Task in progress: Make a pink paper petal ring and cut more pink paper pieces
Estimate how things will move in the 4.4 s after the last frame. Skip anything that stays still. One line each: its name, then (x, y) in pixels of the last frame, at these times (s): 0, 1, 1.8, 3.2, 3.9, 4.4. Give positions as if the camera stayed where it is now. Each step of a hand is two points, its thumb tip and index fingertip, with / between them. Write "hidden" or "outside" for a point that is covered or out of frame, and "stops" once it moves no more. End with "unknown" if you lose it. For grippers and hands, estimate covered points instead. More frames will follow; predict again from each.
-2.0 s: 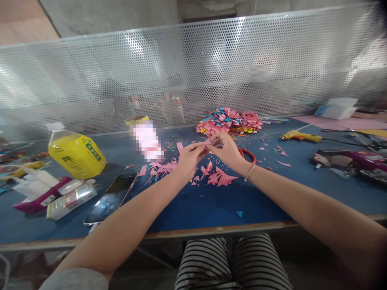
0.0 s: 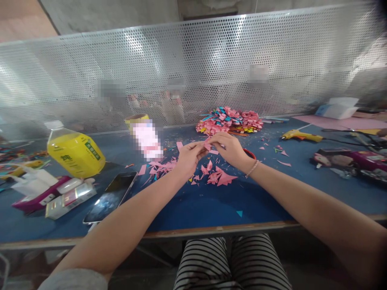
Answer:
right hand: (215, 143)/(208, 146) (209, 143)/(208, 148) (209, 143)/(210, 148) (210, 149)/(206, 151) stops

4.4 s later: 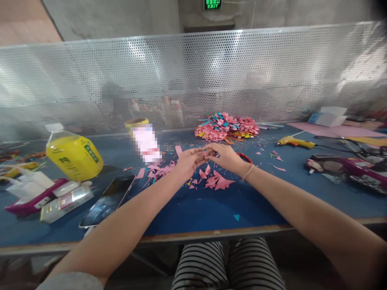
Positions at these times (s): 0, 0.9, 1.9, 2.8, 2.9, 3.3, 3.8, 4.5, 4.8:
right hand: (208, 156)/(202, 150) (209, 156)/(203, 153) (207, 158)/(204, 157) (208, 161)/(203, 159) (207, 159)/(204, 157) (208, 154)/(203, 151) (209, 151)/(207, 147) (205, 151)/(206, 150) (208, 149)/(205, 151)

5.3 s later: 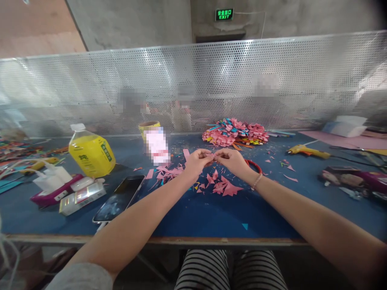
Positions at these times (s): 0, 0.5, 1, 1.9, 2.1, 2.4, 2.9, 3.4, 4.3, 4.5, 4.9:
small folded pink paper petal: (213, 155) (213, 156) (215, 157) (216, 160) (215, 159) (215, 159) (215, 159) (206, 152) (196, 152) (213, 157) (215, 158)
left hand: (214, 157)/(212, 154) (212, 156)/(211, 155) (213, 157)/(212, 158) (218, 177)/(221, 176) (207, 159)/(212, 161) (190, 154)/(194, 148) (195, 165)/(197, 158) (205, 154)/(205, 154) (194, 162)/(197, 154) (206, 161)/(213, 159) (214, 159)/(215, 161)
right hand: (215, 158)/(213, 159) (216, 155)/(214, 155) (218, 155)/(217, 157) (226, 162)/(222, 166) (225, 160)/(218, 162) (224, 163)/(219, 164) (220, 164)/(216, 166) (217, 164)/(209, 157) (214, 185)/(217, 184) (215, 172)/(217, 175) (213, 163)/(217, 167)

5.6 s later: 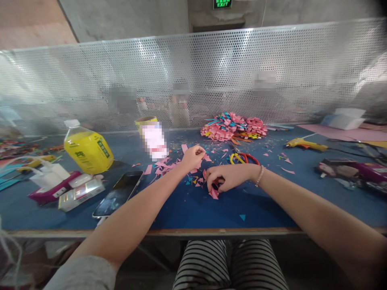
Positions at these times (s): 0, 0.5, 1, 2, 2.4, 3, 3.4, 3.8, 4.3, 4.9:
small folded pink paper petal: (207, 158) (210, 161) (210, 163) (211, 154) (216, 153) (212, 154) (209, 152) (204, 152) (203, 153) (206, 155)
yellow hot glue gun: (304, 143) (304, 143) (304, 143) (304, 143) (304, 143) (301, 143) (298, 135) (272, 112) (236, 140) (230, 145)
left hand: (204, 154)/(205, 155) (209, 158)/(209, 158) (209, 163)/(211, 162) (215, 154)/(209, 152) (216, 153)/(213, 149) (212, 154)/(210, 154) (207, 152)/(204, 152) (205, 151)/(201, 149) (204, 153)/(200, 151) (207, 154)/(203, 153)
right hand: (219, 192)/(210, 195) (212, 182)/(211, 186) (209, 198)/(209, 192) (213, 155)/(213, 156) (244, 130)/(240, 128) (312, 143)/(311, 147) (315, 139)/(311, 140) (277, 125)/(278, 119) (233, 151)/(241, 150) (231, 154)/(235, 150)

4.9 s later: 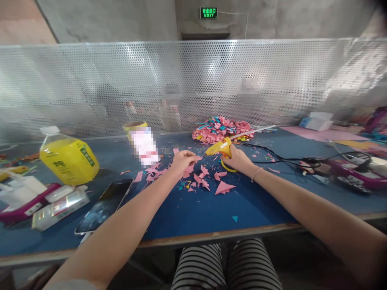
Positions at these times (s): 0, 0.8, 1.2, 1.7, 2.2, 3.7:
yellow hot glue gun: (221, 148) (220, 149) (220, 149) (222, 148) (225, 155) (225, 155)
small pointed pink paper petal: (204, 171) (204, 171) (204, 171) (204, 171) (204, 171) (209, 157)
right hand: (222, 157)/(226, 152) (223, 157)/(226, 152) (224, 157)/(227, 152) (222, 156)/(228, 148) (207, 169)/(206, 168) (213, 160)/(215, 158)

